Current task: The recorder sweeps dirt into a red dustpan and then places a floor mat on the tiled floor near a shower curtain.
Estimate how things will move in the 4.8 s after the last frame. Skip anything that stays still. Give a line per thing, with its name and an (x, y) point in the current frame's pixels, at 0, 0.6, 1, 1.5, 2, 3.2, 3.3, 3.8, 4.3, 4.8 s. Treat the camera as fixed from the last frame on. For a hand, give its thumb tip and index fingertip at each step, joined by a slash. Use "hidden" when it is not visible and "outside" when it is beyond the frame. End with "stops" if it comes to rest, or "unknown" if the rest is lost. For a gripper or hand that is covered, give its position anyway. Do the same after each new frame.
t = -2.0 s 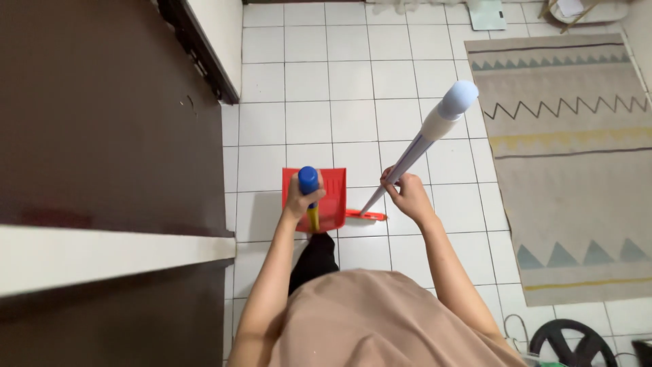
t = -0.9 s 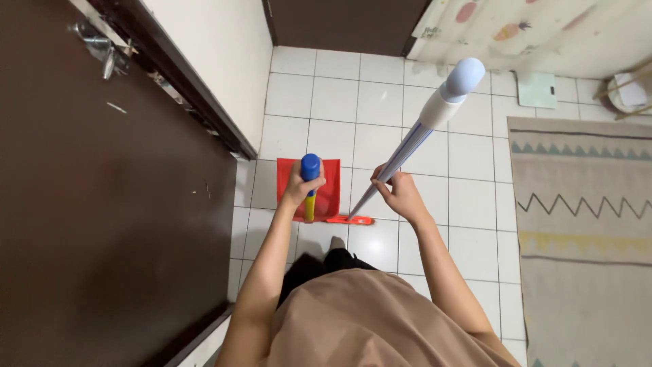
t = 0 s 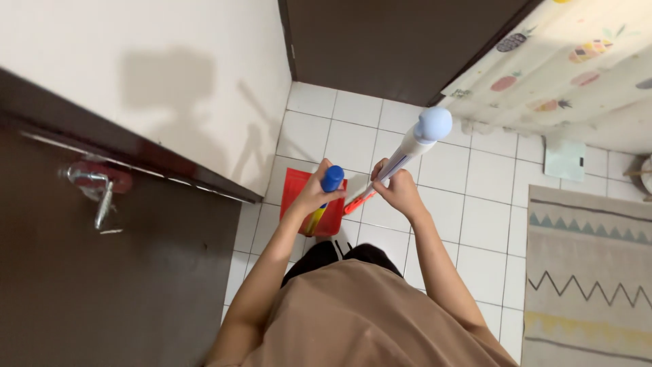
red dustpan with yellow and blue handle: (318, 211) (306, 146) (303, 140) (295, 144) (291, 149) (299, 156) stops
broom with pale blue handle and red head: (391, 167) (354, 118) (340, 111) (344, 107) (351, 96) (269, 107) (264, 109) (265, 114) (243, 118) (243, 118)
left hand: (348, 193)/(333, 177) (327, 135)/(314, 122) (299, 130)/(289, 119) (277, 135)/(270, 128) (275, 144)/(268, 136) (266, 105)/(246, 96) (264, 107)/(244, 97) (268, 111)/(250, 104) (305, 98)/(301, 88) (395, 105)/(397, 93)
right hand: (375, 183)/(377, 178) (343, 103)/(342, 96) (327, 89)/(327, 80) (320, 78)/(318, 72) (304, 60)/(303, 52) (240, 81)/(241, 77) (237, 81)/(237, 76) (241, 91)/(236, 72) (322, 74)/(321, 59) (458, 118)/(461, 112)

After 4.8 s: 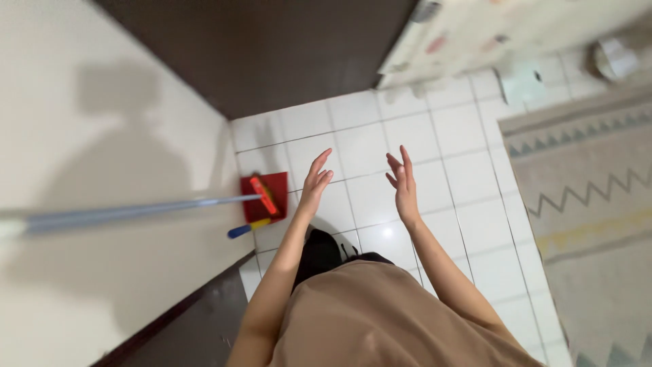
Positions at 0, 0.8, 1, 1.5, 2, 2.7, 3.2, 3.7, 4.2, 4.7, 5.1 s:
left hand: (332, 172)/(330, 150) (539, 263)/(546, 243) (582, 298)/(592, 282) outside outside outside outside outside outside outside outside
right hand: (402, 165)/(403, 146) (588, 309)/(593, 291) (616, 351)/(621, 337) outside outside outside outside outside outside outside outside

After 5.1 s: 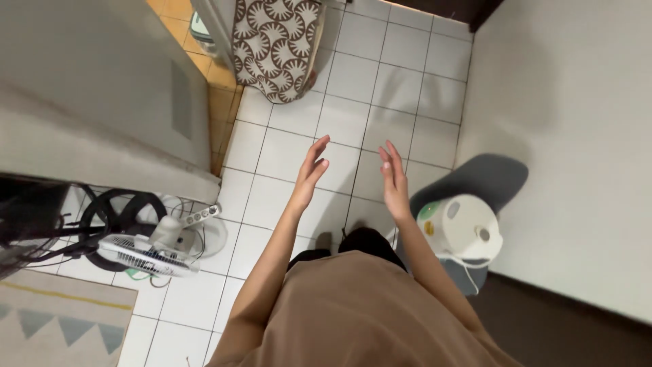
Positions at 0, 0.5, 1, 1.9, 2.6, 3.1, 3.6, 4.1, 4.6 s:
cream mat with bird print: (319, 36) (319, 36) (319, 36) (319, 36) (319, 36) outside (284, 1) outside (299, 8)
left hand: (326, 161)/(326, 137) (363, 40)/(356, 25) outside outside outside (277, 8)/(267, 13) (271, 12)/(267, 14) outside/(261, 4) (276, 19)/(275, 24)
right hand: (386, 162)/(389, 142) (402, 34)/(398, 22) outside outside outside (283, 2)/outside outside outside (279, 15)/(272, 14)

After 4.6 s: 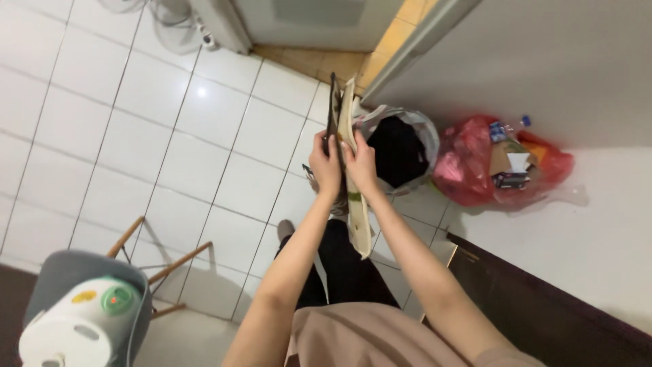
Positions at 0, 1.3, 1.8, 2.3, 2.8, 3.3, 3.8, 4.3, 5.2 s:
brown and white fan-patterned mat: (328, 143) (131, 187) (133, 185) (200, 165) (210, 162) (217, 160) (217, 165) (217, 165) (152, 165)
cream mat with bird print: (352, 171) (183, 164) (196, 125) (259, 123) (254, 120) (276, 125) (278, 131) (275, 132) (254, 141)
left hand: (329, 136)/(327, 133) (98, 200)/(98, 201) (114, 189)/(113, 189) (183, 153)/(182, 152) (194, 151)/(194, 151) (195, 150)/(194, 151) (195, 154)/(195, 155) (200, 154)/(200, 154) (121, 155)/(119, 150)
right hand: (344, 141)/(349, 132) (158, 136)/(162, 121) (206, 97)/(212, 84) (308, 123)/(311, 115) (302, 135)/(312, 133) (320, 152)/(326, 151) (297, 158)/(308, 143) (285, 152)/(297, 134) (151, 148)/(149, 141)

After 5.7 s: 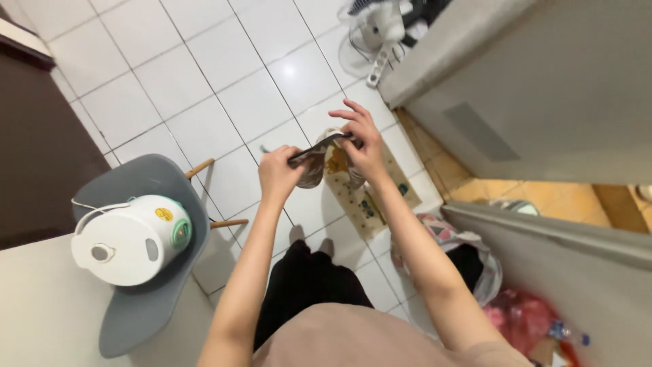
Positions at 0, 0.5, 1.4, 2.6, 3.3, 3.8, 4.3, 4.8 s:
brown and white fan-patterned mat: (316, 159) (263, 46) outside outside outside outside outside outside
left hand: (307, 158)/(301, 152) (193, 39)/(193, 45) outside outside outside outside outside outside
right hand: (340, 138)/(346, 136) (309, 3)/outside outside outside outside outside outside outside

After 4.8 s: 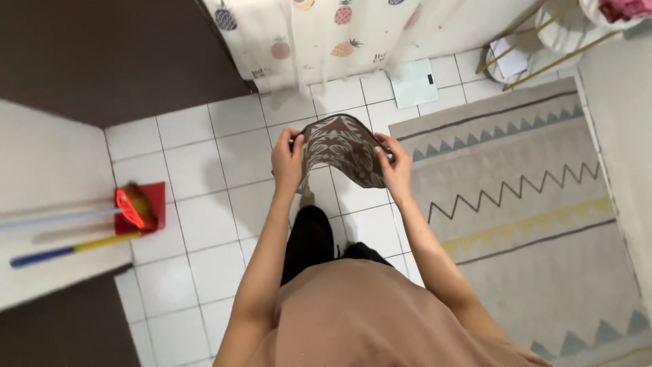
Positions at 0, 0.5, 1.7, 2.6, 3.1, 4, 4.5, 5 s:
brown and white fan-patterned mat: (341, 148) (364, 88) (368, 84) (321, 120) (319, 122) (324, 120) (323, 119) (322, 112)
left hand: (301, 137)/(298, 138) (330, 64)/(328, 62) (338, 67)/(338, 66) (267, 120)/(267, 117) (289, 131)/(283, 110) (302, 131)/(300, 108) (301, 132)/(299, 108) (314, 113)/(309, 100)
right hand: (377, 150)/(377, 140) (395, 96)/(399, 87) (366, 113)/(368, 111) (293, 146)/(294, 145) (369, 95)/(376, 89) (371, 93)/(373, 87) (339, 110)/(346, 96) (345, 97)/(347, 93)

